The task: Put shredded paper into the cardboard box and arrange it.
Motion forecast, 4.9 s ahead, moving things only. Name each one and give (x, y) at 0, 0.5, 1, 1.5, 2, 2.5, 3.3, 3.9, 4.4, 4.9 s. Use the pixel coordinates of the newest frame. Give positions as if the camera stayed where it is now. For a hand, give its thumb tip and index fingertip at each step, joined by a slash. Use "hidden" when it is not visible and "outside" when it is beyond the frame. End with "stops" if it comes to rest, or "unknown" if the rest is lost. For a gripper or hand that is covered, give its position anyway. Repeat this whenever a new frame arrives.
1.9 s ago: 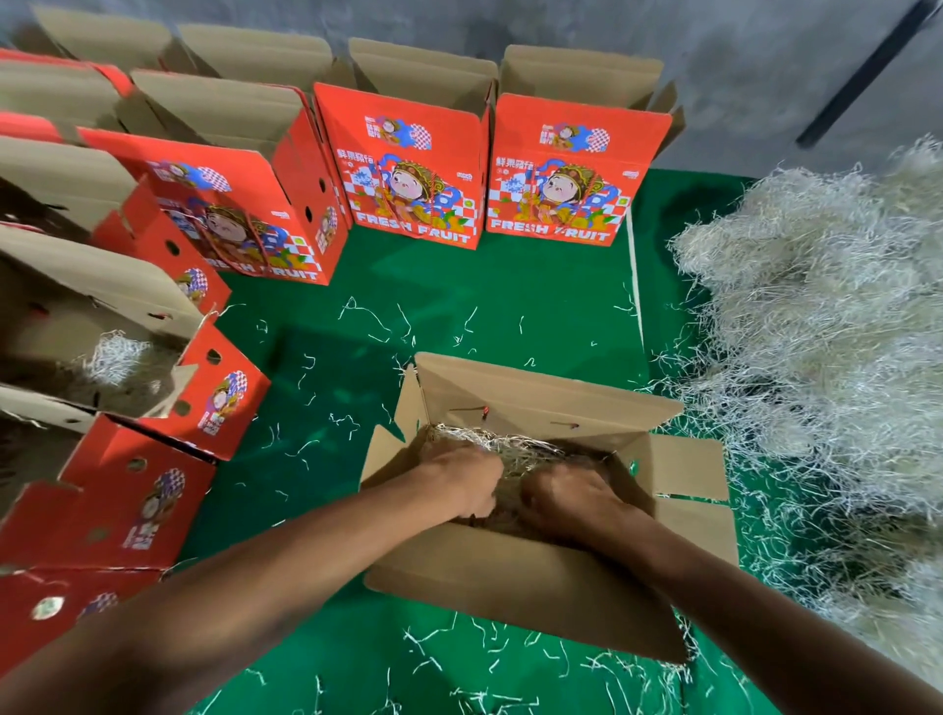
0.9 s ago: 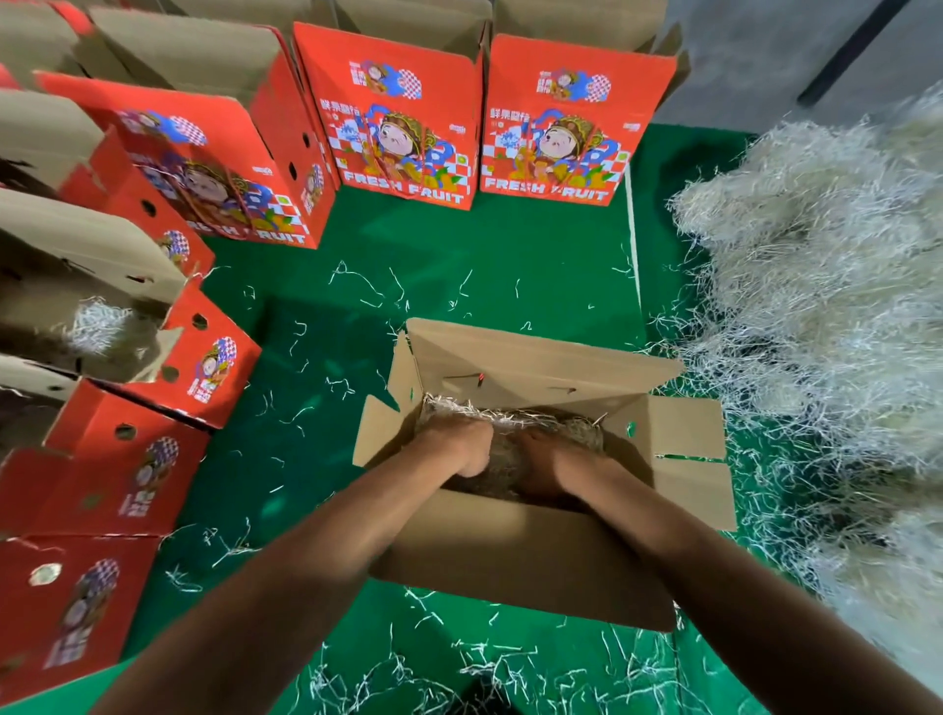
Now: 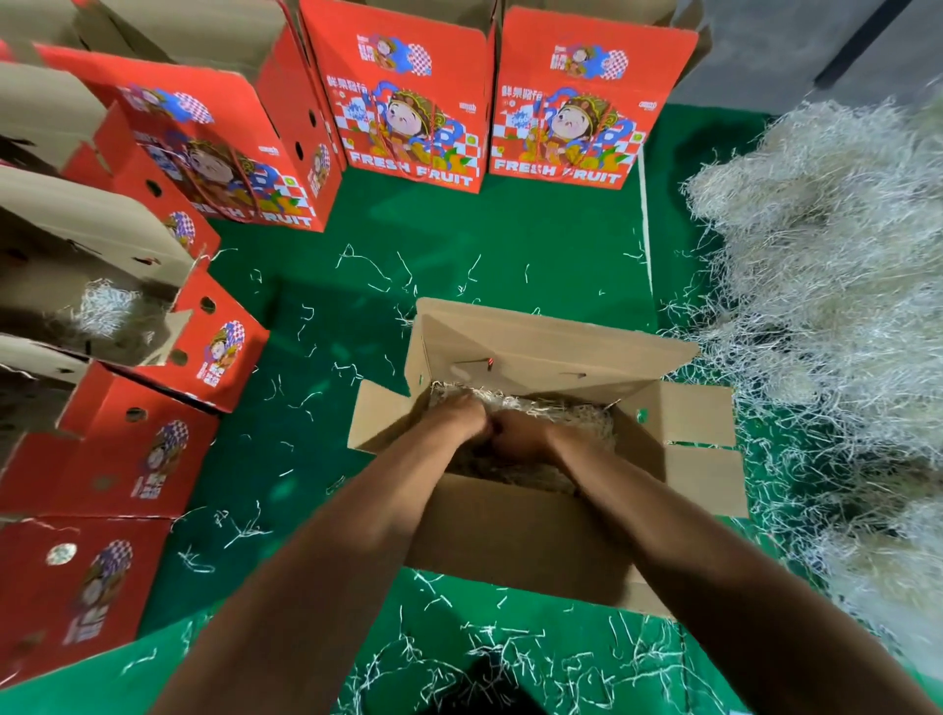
bunch of shredded paper: (519, 435) (517, 445) (518, 437) (531, 445) (523, 431) (533, 445) (532, 448) (534, 473) outside outside
left hand: (468, 416)/(465, 395) (472, 405)/(473, 410) (504, 399)/(488, 427) (506, 426)/(503, 438) (498, 483)/(492, 488) (453, 444)/(449, 437) (464, 439)/(457, 422) (461, 451)/(452, 441) (598, 465)/(587, 457) (639, 605)/(632, 515)
right hand: (486, 447)/(482, 439) (498, 442)/(514, 455) (520, 408)/(526, 425) (518, 428)/(533, 435) (506, 483)/(520, 478) (553, 490)/(556, 484) (574, 437)/(571, 438) (563, 443)/(570, 449) (626, 393)/(631, 370) (641, 419)/(706, 401)

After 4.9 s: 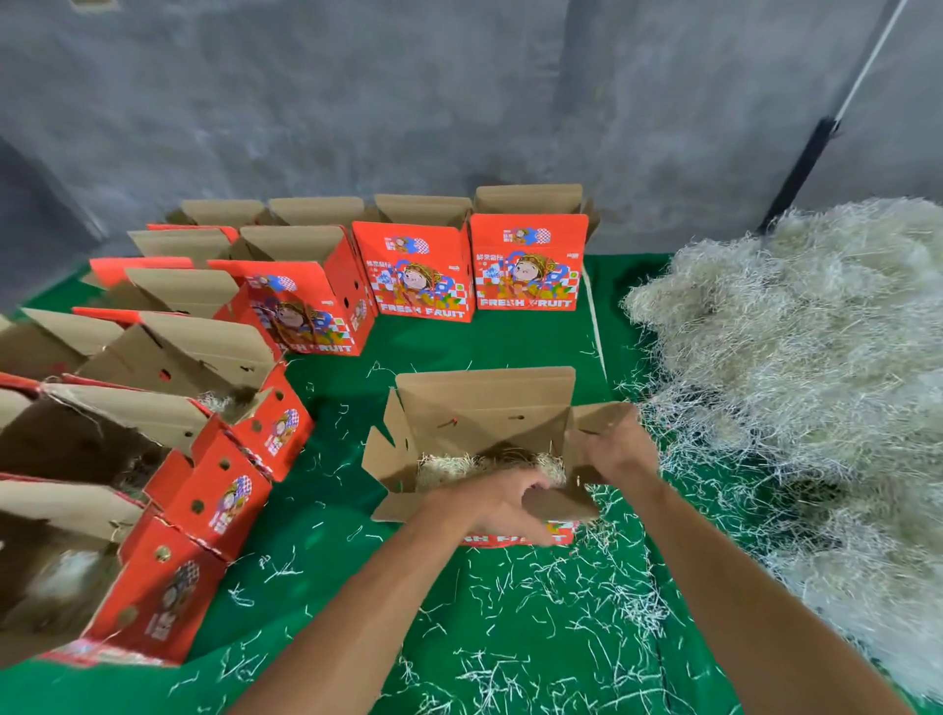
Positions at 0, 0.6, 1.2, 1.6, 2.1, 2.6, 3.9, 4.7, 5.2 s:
red cardboard fruit box: (489, 457) (409, 397) (341, 353) (295, 349) (215, 328) (230, 325) stops
red cardboard fruit box: (299, 292) (299, 292) (299, 292) (299, 292) (299, 292) (294, 272) (500, 404) (544, 492) (530, 455)
left hand: (554, 542)/(555, 492) (388, 410)/(401, 402) (303, 340)/(300, 340) (249, 325)/(246, 327) (232, 311)/(249, 325) (246, 271)/(253, 266) (527, 381)/(493, 416) (573, 484)/(551, 521) (556, 453)/(536, 495)
right hand: (567, 437)/(612, 420) (477, 391)/(492, 382) (360, 318)/(377, 322) (319, 338)/(322, 330) (258, 330)/(248, 325) (260, 285)/(254, 259) (568, 421)/(562, 418) (595, 443)/(590, 432) (627, 456)/(609, 449)

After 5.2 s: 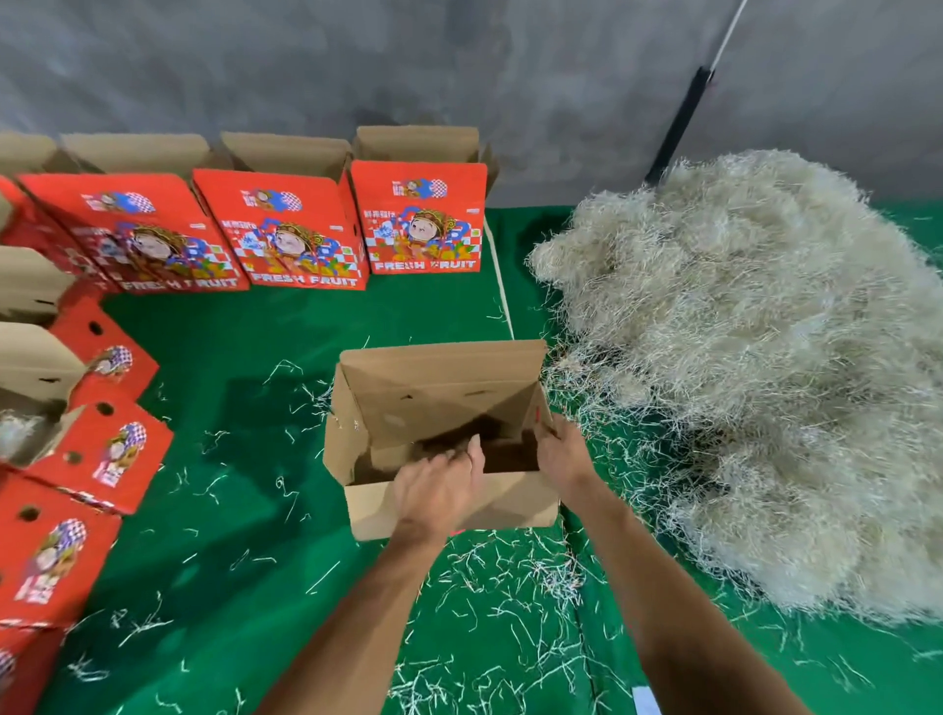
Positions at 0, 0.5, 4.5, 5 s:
red cardboard fruit box: (442, 438) (445, 457) (465, 461) (465, 461)
bunch of shredded paper: hidden hidden (574, 307) (486, 356)
left hand: (467, 443)/(449, 491) (535, 452)/(519, 474) (500, 348)/(495, 358) (382, 280)/(414, 275)
right hand: (541, 434)/(523, 429) (557, 420)/(540, 438) (707, 288)/(651, 292) (554, 312)/(569, 292)

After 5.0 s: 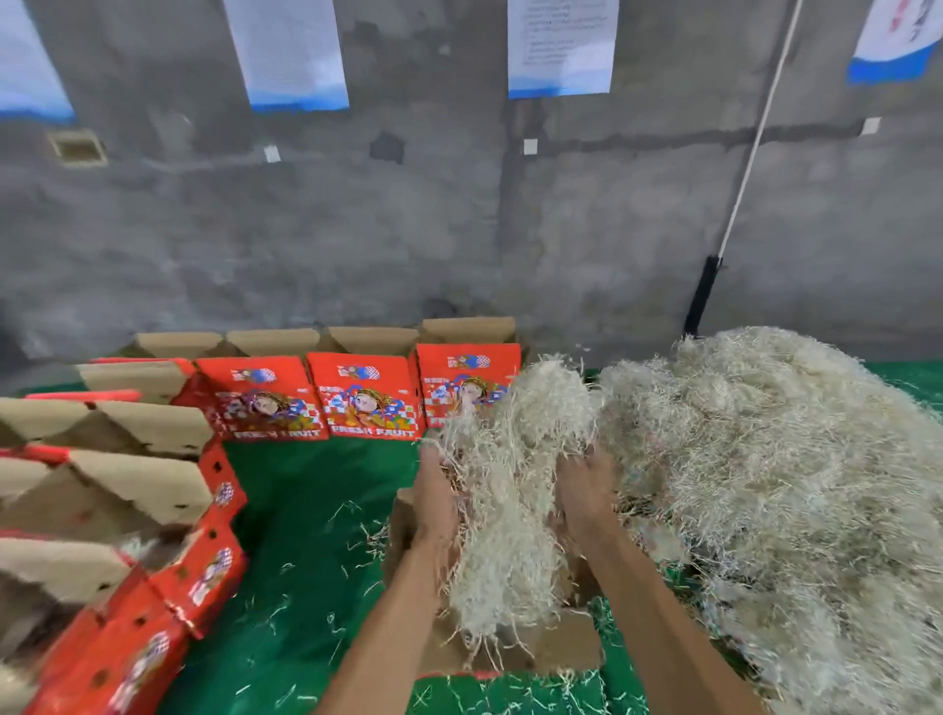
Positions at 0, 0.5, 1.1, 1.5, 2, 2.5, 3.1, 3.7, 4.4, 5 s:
bunch of shredded paper: (508, 494) (460, 490) (472, 497) (478, 498) (467, 502) (459, 504) (461, 504) (464, 520) (494, 530) (485, 526)
left hand: (433, 435)/(455, 431) (379, 419)/(392, 449) (483, 432)/(462, 436) (485, 443)/(456, 450) (428, 425)/(431, 455) (427, 436)/(427, 457) (461, 458)/(438, 468) (421, 454)/(438, 455) (405, 520)/(409, 534) (439, 549)/(422, 526)
right hand: (562, 460)/(576, 444) (563, 439)/(556, 437) (495, 425)/(492, 451) (502, 461)/(505, 454) (478, 457)/(486, 480) (509, 429)/(480, 445) (509, 444)/(508, 488) (521, 456)/(520, 463) (604, 463)/(600, 483) (584, 467)/(569, 488)

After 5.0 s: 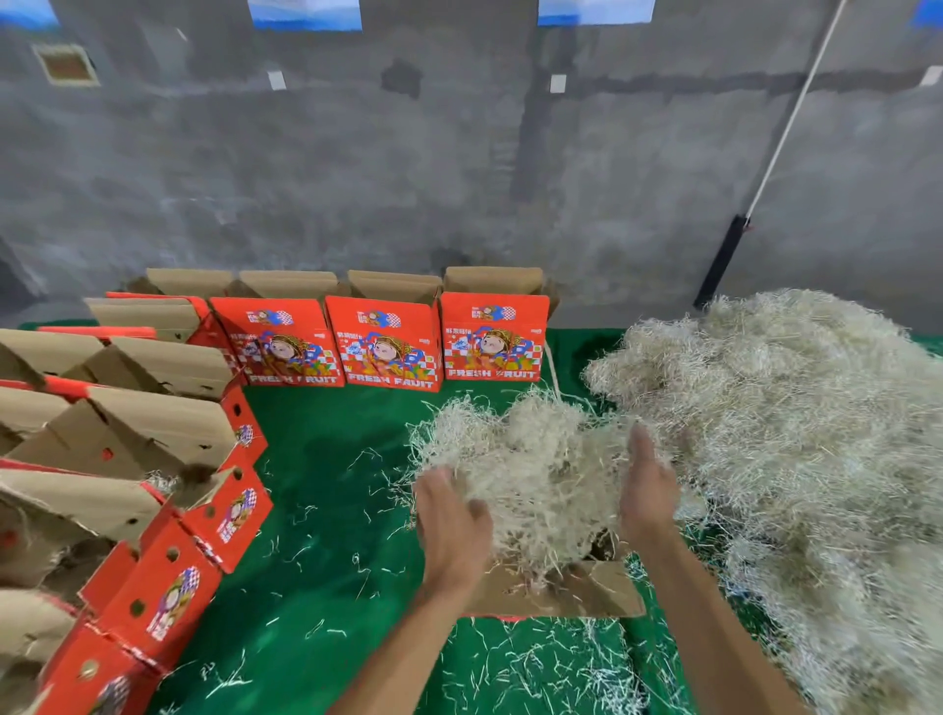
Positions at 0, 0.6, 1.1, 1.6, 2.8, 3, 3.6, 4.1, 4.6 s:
bunch of shredded paper: (528, 479) (509, 468) (492, 511) (473, 511) (507, 515) (507, 518) (511, 541) (494, 550) (493, 561)
loose clump of shredded paper: hidden hidden (616, 399) (639, 386) (728, 393) (743, 405) hidden hidden hidden
left hand: (479, 499)/(462, 476) (551, 510)/(536, 455) (527, 523)/(513, 548) (541, 514)/(518, 496) (513, 508)/(494, 474) (527, 515)/(525, 505) (481, 507)/(495, 484) (461, 563)/(458, 560) (466, 574)/(467, 571)
right hand: (638, 425)/(614, 445) (558, 441)/(568, 459) (662, 378)/(650, 389) (693, 351)/(680, 365) (791, 375)/(760, 375) (784, 414)/(769, 429) (535, 491)/(534, 504) (518, 573)/(524, 587) (509, 583)/(493, 570)

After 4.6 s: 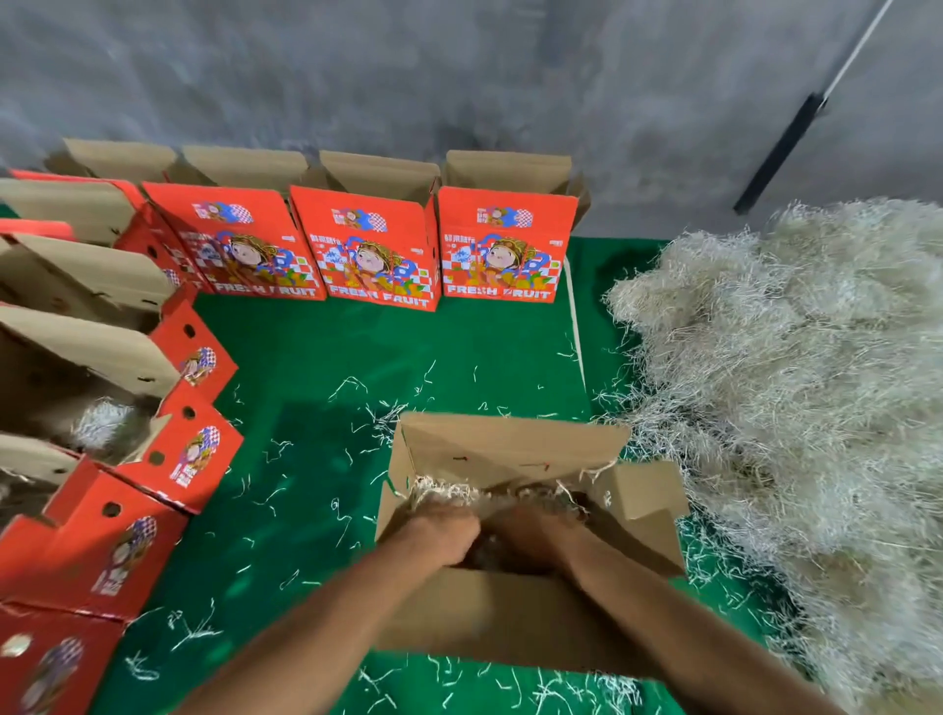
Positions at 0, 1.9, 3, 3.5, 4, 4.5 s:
bunch of shredded paper: (486, 523) (504, 536) (513, 538) (506, 546) (512, 530) (523, 550)
left hand: (455, 541)/(456, 533) (437, 552)/(442, 536) (463, 566)/(470, 566) (443, 548)/(448, 517) (453, 540)/(449, 527) (485, 577)/(475, 574)
right hand: (503, 550)/(486, 532) (557, 530)/(550, 526) (562, 569)/(555, 554) (543, 594)/(517, 526) (571, 574)/(560, 529) (559, 588)/(564, 574)

